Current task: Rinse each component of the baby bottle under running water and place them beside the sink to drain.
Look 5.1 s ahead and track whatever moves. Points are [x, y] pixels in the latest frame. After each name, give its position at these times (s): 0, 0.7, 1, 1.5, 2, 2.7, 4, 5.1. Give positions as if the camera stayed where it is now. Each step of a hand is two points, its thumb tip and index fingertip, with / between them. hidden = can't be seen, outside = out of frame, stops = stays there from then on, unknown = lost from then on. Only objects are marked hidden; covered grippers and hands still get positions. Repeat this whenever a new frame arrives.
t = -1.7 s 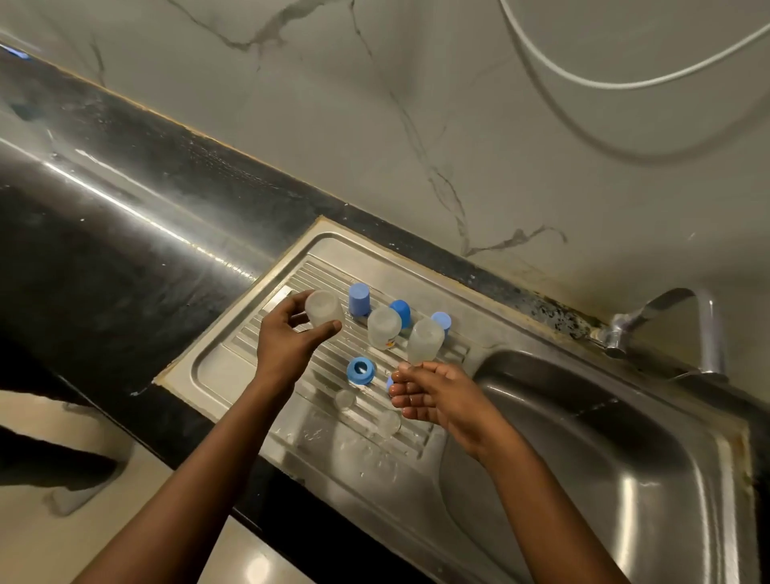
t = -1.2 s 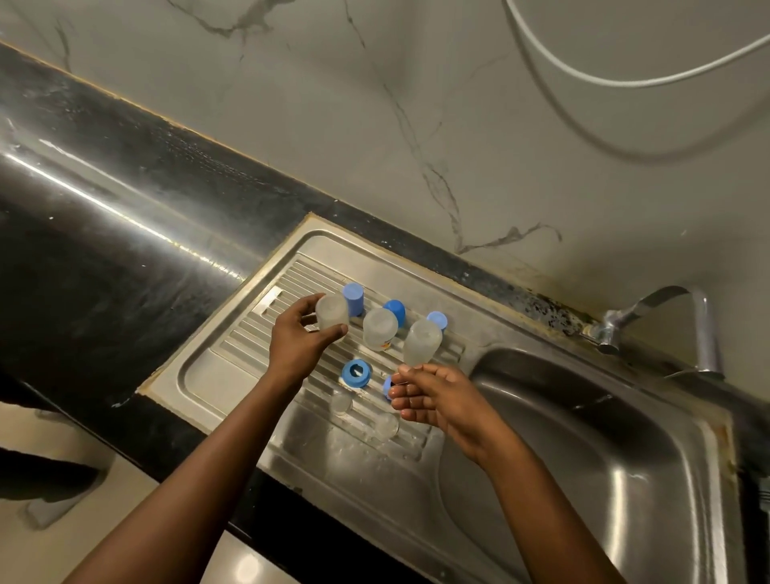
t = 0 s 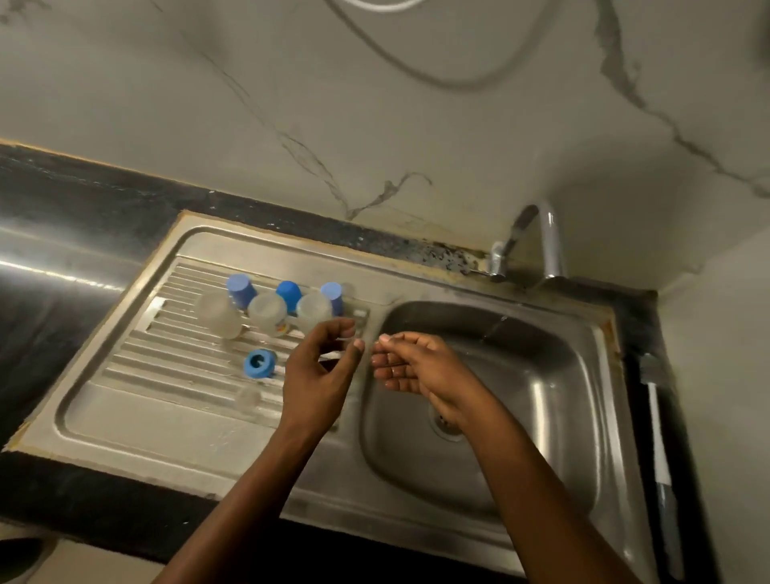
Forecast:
periwinkle screw ring: hidden [510, 455] [505, 412] [496, 337] [520, 307] [537, 298] [543, 295] [529, 291]
left hand: [358, 342]/[352, 325] [471, 411]/[473, 401] [464, 411]/[465, 400] [477, 366]/[477, 358] [510, 317]/[528, 309] [524, 292]/[526, 294] [516, 286]/[525, 296] [501, 289]/[502, 291]
right hand: [383, 337]/[374, 349] [501, 432]/[503, 428] [498, 455]/[508, 440] [489, 336]/[490, 326] [509, 320]/[519, 294] [516, 314]/[531, 283] [523, 308]/[542, 286] [514, 308]/[521, 280]

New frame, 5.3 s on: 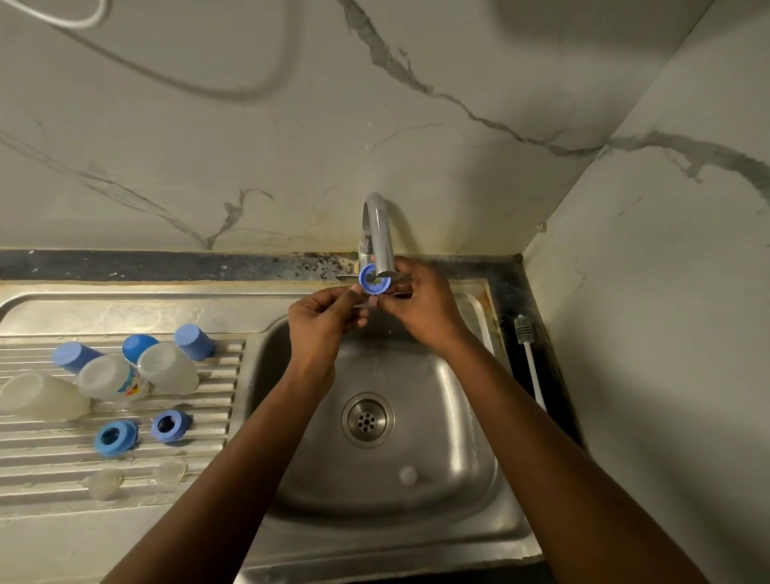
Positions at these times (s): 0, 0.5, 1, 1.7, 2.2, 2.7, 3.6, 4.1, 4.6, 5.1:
periwinkle screw ring: [375, 279] [392, 285] [375, 284] [377, 297] [348, 324] [274, 349] [8, 469] [45, 450] [53, 452] [53, 452]
left hand: [356, 290]/[362, 294] [366, 298]/[379, 295] [349, 300]/[354, 289] [359, 303]/[363, 285] [358, 345]/[342, 310] [287, 362]/[268, 336] [39, 474]/outside [65, 459]/[37, 440] [62, 437]/[41, 418] [276, 416]/[270, 402]
right hand: [370, 297]/[376, 264] [381, 296]/[393, 272] [378, 290]/[380, 280] [385, 277]/[379, 309] [358, 303]/[353, 344] [294, 331]/[287, 366] [157, 444]/[160, 454] [147, 447]/[148, 455] [160, 431]/[160, 437] [302, 405]/[298, 409]

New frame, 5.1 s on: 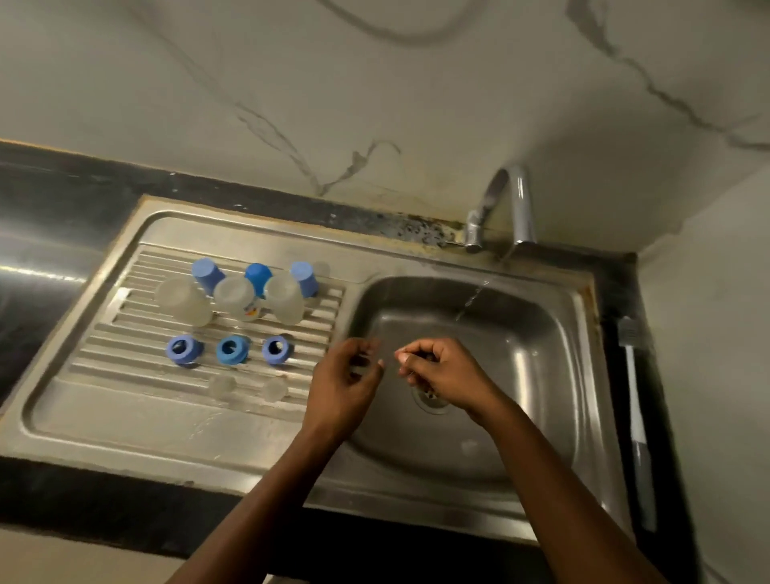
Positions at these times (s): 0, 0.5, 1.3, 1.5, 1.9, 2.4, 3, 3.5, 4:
clear silicone nipple: [469, 447] [469, 447] [460, 317] [470, 284] [476, 280] [493, 276] [496, 268] stops
left hand: [380, 361]/[375, 347] [437, 379]/[439, 368] [450, 335]/[444, 320] [465, 308]/[462, 290] [465, 296]/[481, 281] [477, 297]/[493, 287] [480, 293]/[492, 271] [479, 290]/[488, 265] [473, 291]/[484, 275]
right hand: [404, 357]/[398, 360] [468, 434]/[463, 414] [465, 321]/[465, 315] [472, 292]/[475, 281] [478, 273]/[478, 276] [491, 274]/[495, 269] [502, 279]/[497, 269] [497, 281]/[485, 272] [501, 282]/[491, 279]

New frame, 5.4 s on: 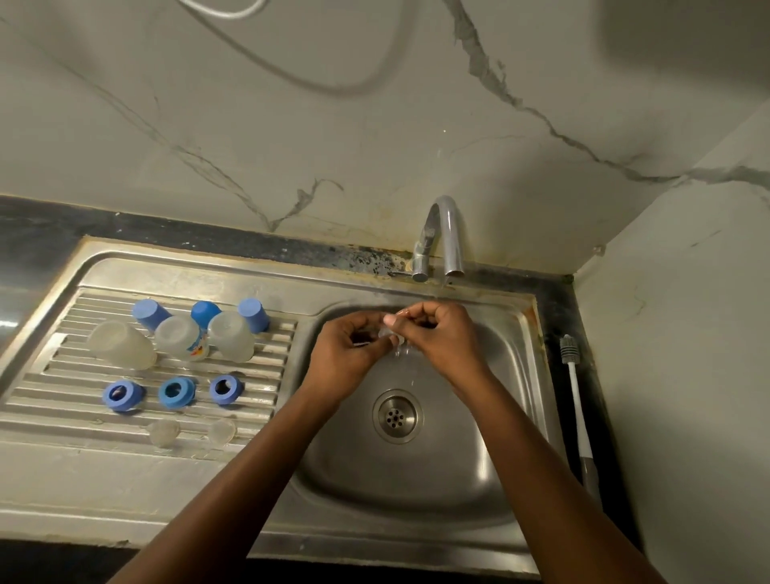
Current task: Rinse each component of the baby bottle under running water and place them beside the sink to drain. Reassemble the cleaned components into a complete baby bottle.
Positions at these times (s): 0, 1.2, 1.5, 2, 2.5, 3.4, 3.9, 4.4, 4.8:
clear silicone nipple: [390, 334] [72, 443] [97, 442] stops
chrome tap handle: [402, 273] [402, 273] [402, 273] [402, 273] [402, 273] [408, 266] [417, 259] stops
left hand: [394, 336]/[397, 319] [76, 442]/[53, 433] [97, 444]/[80, 434] [119, 403]/[107, 391] [303, 333]/[306, 316] [402, 279]/[411, 256] [404, 302]/[419, 283] [278, 388]/[290, 380] [171, 449]/[176, 431]
right hand: [388, 319]/[396, 320] [187, 386]/[181, 399] [183, 388]/[180, 399] [206, 378]/[199, 388] [320, 346]/[314, 355] [422, 335]/[415, 344] [424, 340]/[418, 347] [316, 382]/[309, 392] [225, 445]/[221, 451]

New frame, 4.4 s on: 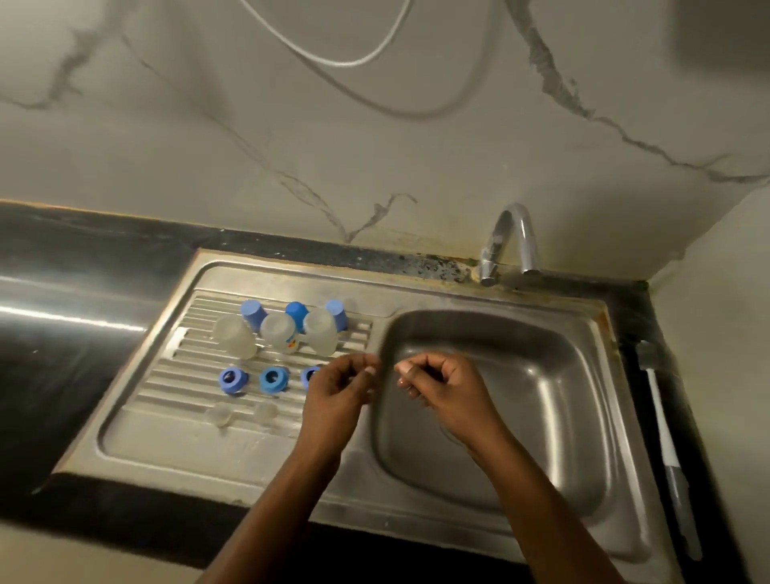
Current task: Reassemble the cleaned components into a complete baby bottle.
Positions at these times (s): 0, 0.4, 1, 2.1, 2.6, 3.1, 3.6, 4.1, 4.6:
clear silicone nipple: [306, 417] [306, 417] [309, 414] [319, 386] [309, 385] [307, 381] [315, 383] [310, 383] [305, 379]
left hand: [370, 372]/[380, 365] [285, 418]/[289, 402] [279, 384]/[295, 363] [299, 367]/[313, 367] [294, 370]/[311, 368] [294, 374]/[312, 372] [306, 382]/[317, 375] [301, 380]/[314, 370] [295, 369]/[312, 368]
right hand: [404, 367]/[398, 375] [329, 417]/[325, 422] [297, 420]/[302, 401] [323, 374]/[322, 370] [307, 374]/[306, 370] [310, 372]/[314, 363] [310, 377]/[314, 370] [306, 373]/[305, 365] [301, 374]/[297, 362]

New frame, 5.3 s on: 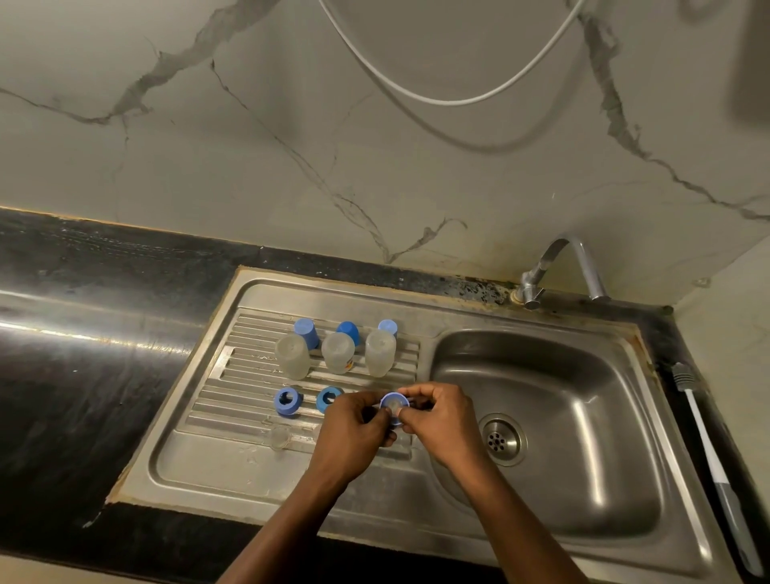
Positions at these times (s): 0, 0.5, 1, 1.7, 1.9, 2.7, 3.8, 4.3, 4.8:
periwinkle screw ring: [393, 407] [388, 390] [423, 382] [450, 381] [446, 384] [429, 400] [428, 404] [427, 400] [428, 388]
clear silicone nipple: [393, 409] [388, 392] [422, 386] [465, 393] [464, 393] [449, 404] hidden hidden [448, 390]
translucent baby bottle: [380, 353] [380, 353] [381, 347] [396, 349] [397, 370] [384, 400] [384, 396] [383, 396] [384, 389]
left hand: [386, 406]/[400, 398] [379, 393]/[389, 393] [390, 354]/[374, 320] [399, 331]/[381, 319] [380, 351]/[377, 348] [368, 388]/[372, 381] [367, 387]/[371, 375] stops
right hand: [390, 406]/[394, 391] [387, 414]/[394, 372] [416, 400]/[426, 371] [440, 397]/[452, 367] [438, 401]/[448, 367] [424, 419]/[422, 378] [427, 388]/[423, 404] [424, 381]/[427, 410] [422, 386]/[425, 398]

